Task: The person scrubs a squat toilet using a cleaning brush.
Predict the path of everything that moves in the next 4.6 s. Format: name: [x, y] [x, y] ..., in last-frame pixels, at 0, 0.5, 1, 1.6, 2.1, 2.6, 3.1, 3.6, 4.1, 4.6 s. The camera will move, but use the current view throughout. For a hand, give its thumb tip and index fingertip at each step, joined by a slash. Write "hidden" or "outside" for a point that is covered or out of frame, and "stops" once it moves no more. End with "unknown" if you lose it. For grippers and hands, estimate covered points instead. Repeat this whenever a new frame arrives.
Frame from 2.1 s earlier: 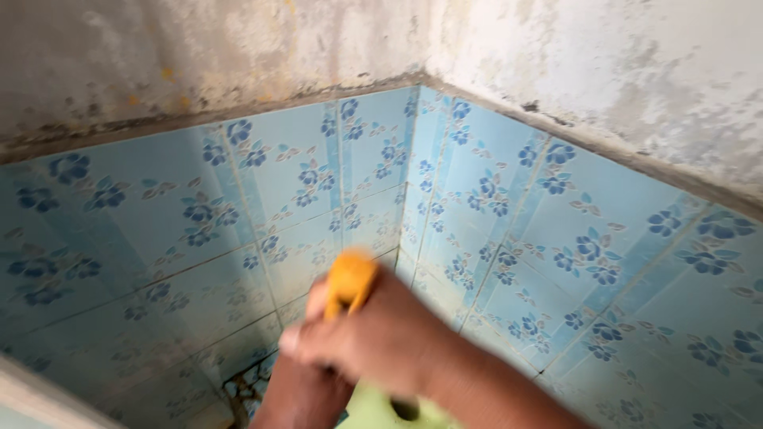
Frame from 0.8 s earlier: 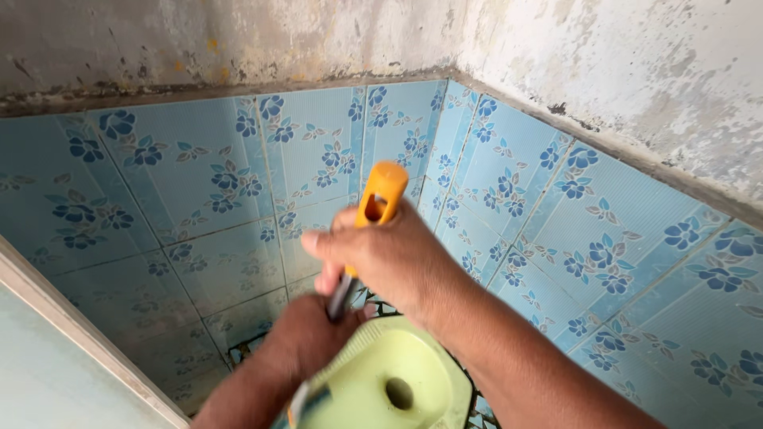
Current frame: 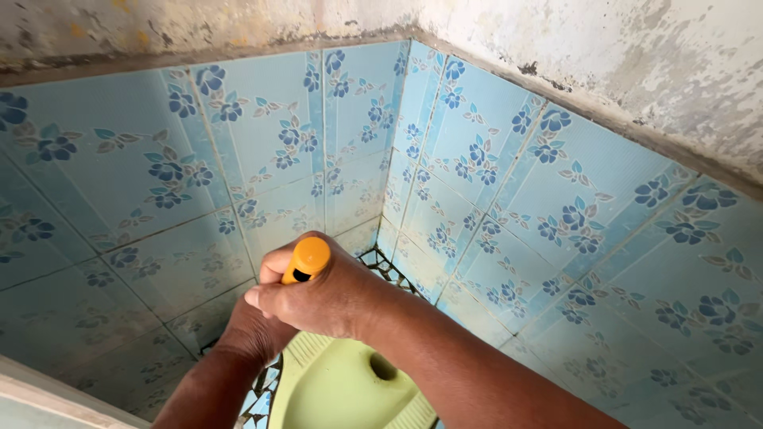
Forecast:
long scrub brush with orange grip: [303, 265] [326, 267] [295, 240] [313, 273] [384, 307] [344, 256] [329, 293] [383, 282] [440, 287] [386, 282]
left hand: [319, 302]/[324, 294] [356, 361]/[334, 344] [302, 282]/[291, 271] [298, 311]/[294, 311] [373, 403]/[355, 400] [324, 314]/[314, 315] [301, 332]/[290, 335] [357, 366]/[343, 374] [442, 396]/[405, 414] [377, 285]/[390, 280]
right hand: [253, 302]/[274, 313] [280, 335]/[298, 348] [236, 264]/[260, 274] [252, 303]/[271, 315] [334, 374]/[361, 389] [285, 305]/[306, 315] [271, 312]/[284, 323] [340, 328]/[355, 341] [410, 283]/[437, 317] [341, 285]/[350, 292]

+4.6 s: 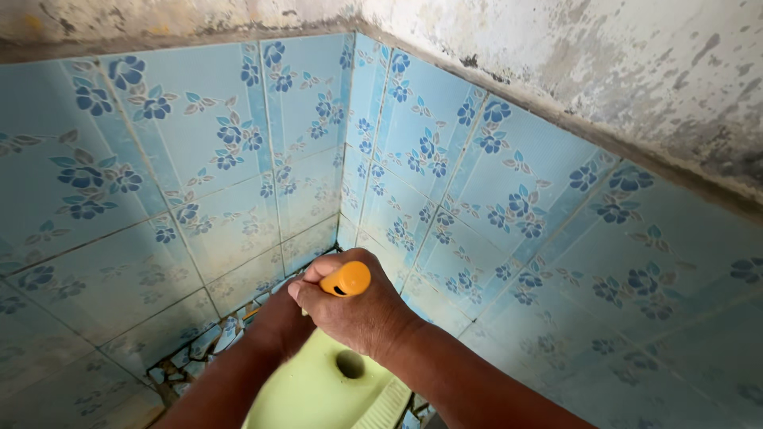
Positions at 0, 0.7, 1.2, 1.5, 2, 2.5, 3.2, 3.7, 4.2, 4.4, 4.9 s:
long scrub brush with orange grip: [339, 284] [228, 354] [221, 321] [243, 230] [247, 293] [263, 362] [330, 318] [247, 301] [259, 323] [270, 336] [322, 321]
left hand: [333, 288]/[346, 282] [296, 361]/[286, 358] [322, 385]/[303, 383] [281, 316]/[255, 344] [263, 333]/[245, 328] [275, 375]/[258, 363] [374, 426]/[350, 408] [239, 335]/[237, 342] [243, 356]/[238, 360] [258, 372]/[251, 376] [348, 426]/[337, 396]
right hand: [288, 291]/[299, 297] [165, 400]/[203, 411] [121, 418]/[180, 419] [123, 291]/[180, 310] [168, 327]/[195, 334] [185, 413]/[218, 410] [269, 427]/outside [159, 341]/[189, 341] [186, 350]/[202, 352] [198, 373]/[223, 372] [267, 403]/[300, 415]

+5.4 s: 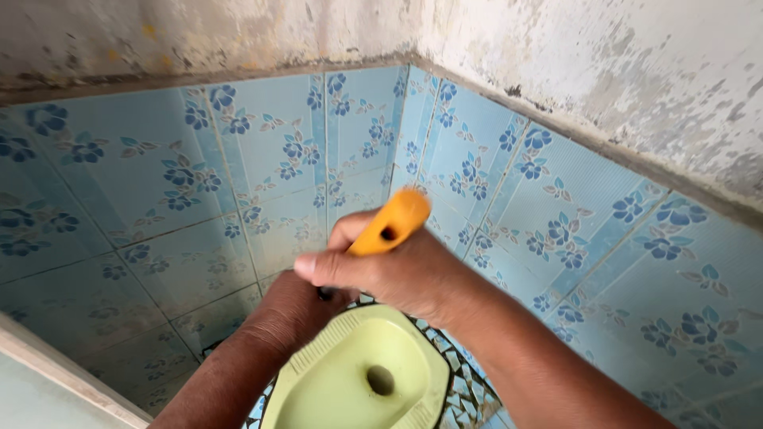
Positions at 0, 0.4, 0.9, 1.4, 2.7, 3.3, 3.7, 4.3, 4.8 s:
long scrub brush with orange grip: [367, 243] [345, 271] [339, 292] [323, 319] outside outside outside [380, 346] [392, 381]
left hand: [352, 295]/[347, 295] [339, 289]/[353, 275] [325, 314]/[320, 325] [338, 353]/[338, 348] outside [354, 413]/[354, 400] outside [365, 360]/[357, 356] [388, 403]/[381, 396]
right hand: [307, 265]/[324, 280] [300, 281]/[306, 289] [290, 294]/[303, 310] [265, 346]/[296, 366] outside outside outside [333, 386]/[343, 384] [334, 413]/outside

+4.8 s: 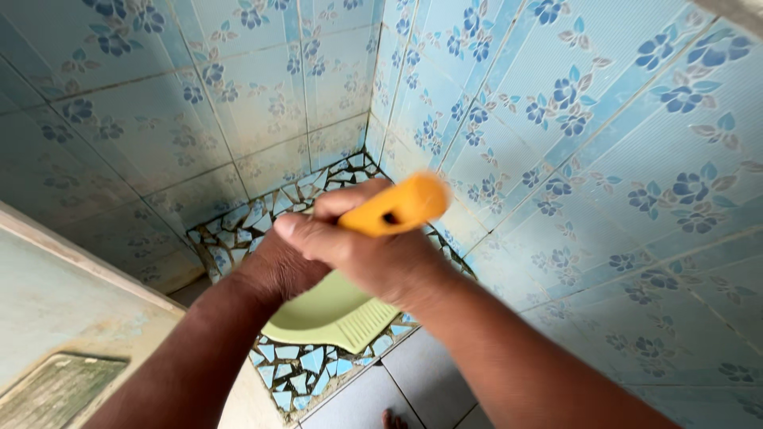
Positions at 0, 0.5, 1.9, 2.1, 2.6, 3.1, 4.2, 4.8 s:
long scrub brush with orange grip: [358, 219] [420, 166] [347, 241] [341, 258] [314, 252] [339, 103] [342, 186] [303, 147]
left hand: [357, 247]/[351, 243] [379, 224]/[358, 224] [296, 230]/[305, 214] [318, 251]/[307, 241] [291, 245]/[297, 229] [344, 169]/[339, 171] [346, 156]/[356, 164] [286, 174]/[286, 183]
right hand: [285, 232]/[314, 258] [367, 159]/[370, 190] [274, 245]/[297, 256] [262, 266]/[289, 271] [274, 247]/[300, 256] [251, 120]/[311, 155] [282, 157]/[317, 178] [210, 125]/[248, 162]

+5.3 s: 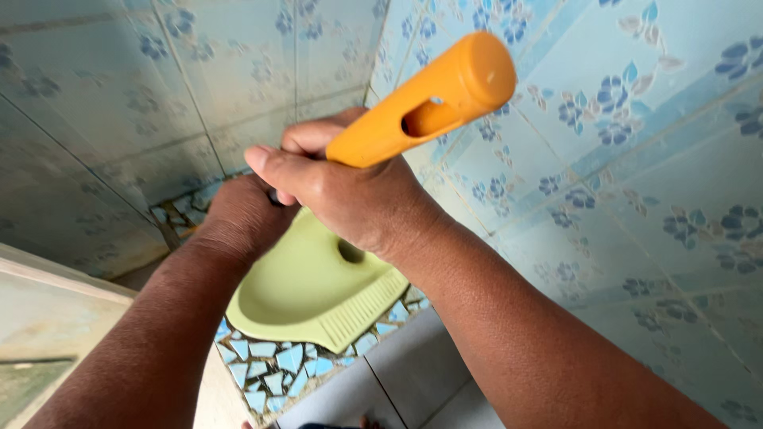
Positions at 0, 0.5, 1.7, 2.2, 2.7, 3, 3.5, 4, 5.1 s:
long scrub brush with orange grip: [352, 145] [369, 90] [358, 164] [369, 125] [370, 133] [374, 143] [368, 162] [368, 160] [384, 148]
left hand: [302, 195]/[287, 199] [321, 168]/[302, 174] [307, 185]/[299, 195] [318, 180]/[305, 180] [324, 188]/[309, 184] [324, 193]/[309, 188] [321, 198]/[306, 197] [320, 198]/[306, 197] [329, 190]/[317, 190]
right hand: [249, 158]/[291, 195] [271, 120]/[315, 161] [294, 146]/[317, 186] [290, 110]/[310, 156] [296, 113]/[311, 159] [302, 123]/[315, 167] [295, 144]/[317, 189] [298, 144]/[317, 190] [312, 126]/[326, 174]

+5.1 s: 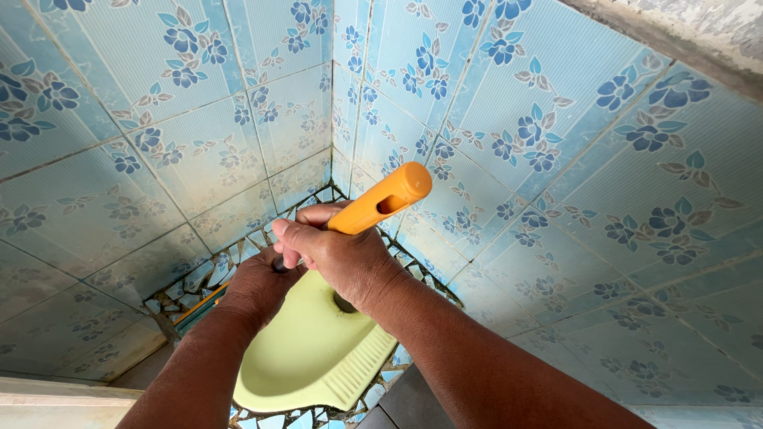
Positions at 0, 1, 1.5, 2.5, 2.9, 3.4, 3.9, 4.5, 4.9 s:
long scrub brush with orange grip: [346, 222] [343, 225] [344, 223] [331, 250] [291, 265] [317, 219] [321, 227] [284, 252] [399, 89]
left hand: [309, 264]/[300, 264] [304, 268]/[296, 265] [308, 266]/[299, 263] [310, 278]/[292, 285] [303, 274]/[286, 277] [296, 254]/[290, 249] [350, 244]/[332, 272] [327, 246]/[320, 255] [369, 191]/[361, 202]
right hand: [276, 227]/[294, 261] [271, 230]/[290, 265] [269, 231]/[290, 263] [314, 203]/[321, 205] [302, 166]/[321, 231] [228, 212]/[269, 254] [235, 125]/[319, 181] [246, 165]/[295, 206] [325, 88]/[388, 145]

